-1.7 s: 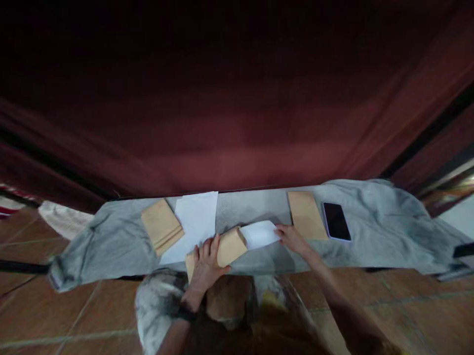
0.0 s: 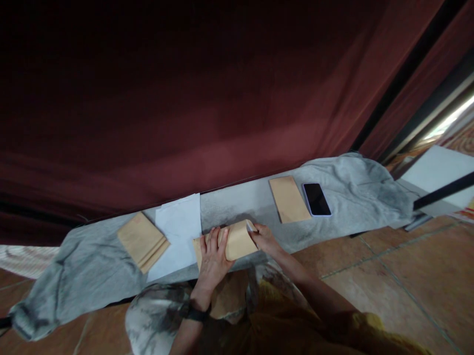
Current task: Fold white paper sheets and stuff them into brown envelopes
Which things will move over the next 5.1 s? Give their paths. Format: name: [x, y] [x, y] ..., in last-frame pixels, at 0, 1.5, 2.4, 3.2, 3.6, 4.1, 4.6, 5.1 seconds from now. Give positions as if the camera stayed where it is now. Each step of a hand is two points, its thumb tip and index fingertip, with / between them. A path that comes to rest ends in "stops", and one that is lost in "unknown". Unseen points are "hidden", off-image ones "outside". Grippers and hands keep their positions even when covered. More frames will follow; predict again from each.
brown envelope: [226, 245] [229, 226] [236, 218] stops
left hand: [231, 253]/[226, 231] [242, 241]/[237, 246] [242, 248]/[240, 234] [237, 247]/[242, 236] [239, 245]/[241, 237] [237, 212]/[234, 202] [242, 211]/[239, 200] [255, 230]/[252, 216]

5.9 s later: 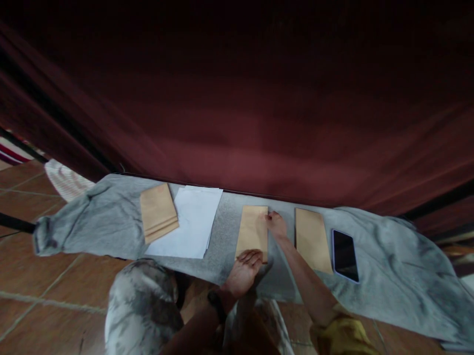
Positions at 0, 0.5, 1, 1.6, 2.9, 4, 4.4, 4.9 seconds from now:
right hand: [267, 216]/[266, 218] [254, 229]/[253, 217] [255, 226]/[257, 213] [259, 246]/[255, 232] [245, 240]/[238, 232] [262, 239]/[257, 228] [269, 260]/[263, 249] [265, 276]/[261, 260]

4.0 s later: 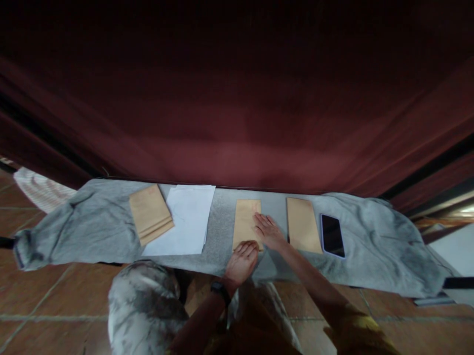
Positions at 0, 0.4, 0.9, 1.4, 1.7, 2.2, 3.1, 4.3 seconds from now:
left hand: [255, 255]/[262, 250] [256, 254]/[262, 248] [255, 252]/[261, 247] [251, 262]/[250, 245] [257, 253]/[254, 238] [265, 228]/[260, 214] [263, 228]/[263, 216] [256, 268]/[258, 248]
right hand: [257, 229]/[251, 219] [264, 248]/[258, 239] [261, 262]/[257, 248] [258, 267]/[257, 250] [259, 267]/[258, 250] [258, 267]/[257, 250] [258, 267]/[256, 250] [262, 253]/[256, 243]

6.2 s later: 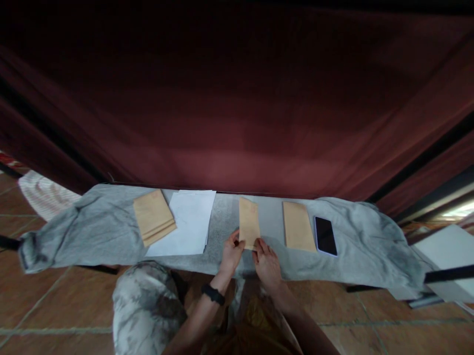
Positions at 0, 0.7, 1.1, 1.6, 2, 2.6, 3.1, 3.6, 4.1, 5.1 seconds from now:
left hand: [245, 240]/[244, 230] [244, 245]/[242, 231] [244, 249]/[247, 238] [261, 265]/[265, 251] [261, 265]/[264, 251] [260, 264]/[262, 252] [258, 244]/[258, 232] [262, 218]/[260, 207] [262, 225]/[262, 215] [262, 267]/[266, 252]
right hand: [256, 252]/[254, 241] [255, 253]/[251, 256] [258, 241]/[253, 233] [253, 218]/[252, 207] [254, 220]/[254, 210] [259, 249]/[255, 235] [262, 268]/[257, 251] [262, 265]/[256, 249] [263, 265]/[257, 249] [268, 251]/[260, 242]

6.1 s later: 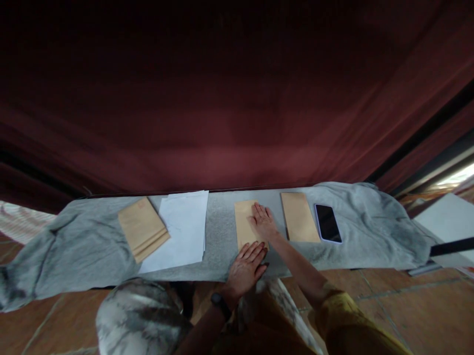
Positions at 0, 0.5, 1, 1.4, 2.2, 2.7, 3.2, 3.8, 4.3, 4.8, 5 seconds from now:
left hand: [266, 268]/[268, 252] [265, 268]/[266, 253] [260, 262]/[262, 249] [264, 231]/[260, 218] [259, 244]/[261, 230] [262, 273]/[265, 251] [263, 273]/[265, 252] [260, 272]/[262, 251] [258, 267]/[256, 249] [266, 233]/[261, 218] [265, 223]/[259, 210]
right hand: [252, 218]/[253, 207] [262, 249]/[258, 235] [269, 266]/[263, 250] [270, 264]/[262, 250] [271, 264]/[262, 249] [271, 264]/[263, 249] [271, 264]/[265, 249] [261, 266]/[260, 247] stops

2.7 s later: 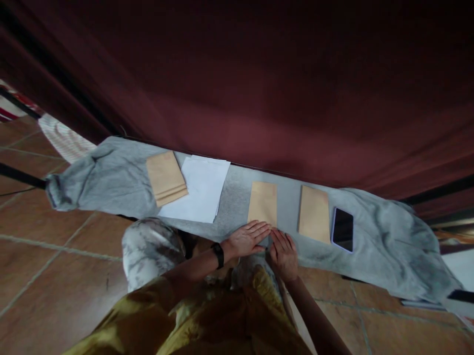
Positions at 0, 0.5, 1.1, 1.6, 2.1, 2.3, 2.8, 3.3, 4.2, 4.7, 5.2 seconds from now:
left hand: [265, 251]/[272, 234] [265, 252]/[272, 235] [263, 250]/[269, 233] [262, 245]/[263, 229] [277, 218]/[275, 203] [278, 209]/[275, 195] [279, 200]/[275, 188] [276, 217]/[277, 205] [269, 252]/[274, 234] stops
right hand: [275, 247]/[271, 232] [274, 247]/[273, 232] [264, 245]/[268, 228] [269, 246]/[272, 231] [268, 246]/[271, 230] [268, 246]/[271, 229] [267, 244]/[272, 228] [268, 245]/[271, 229] [277, 233]/[271, 222] [261, 205]/[261, 195] [268, 214]/[271, 202]

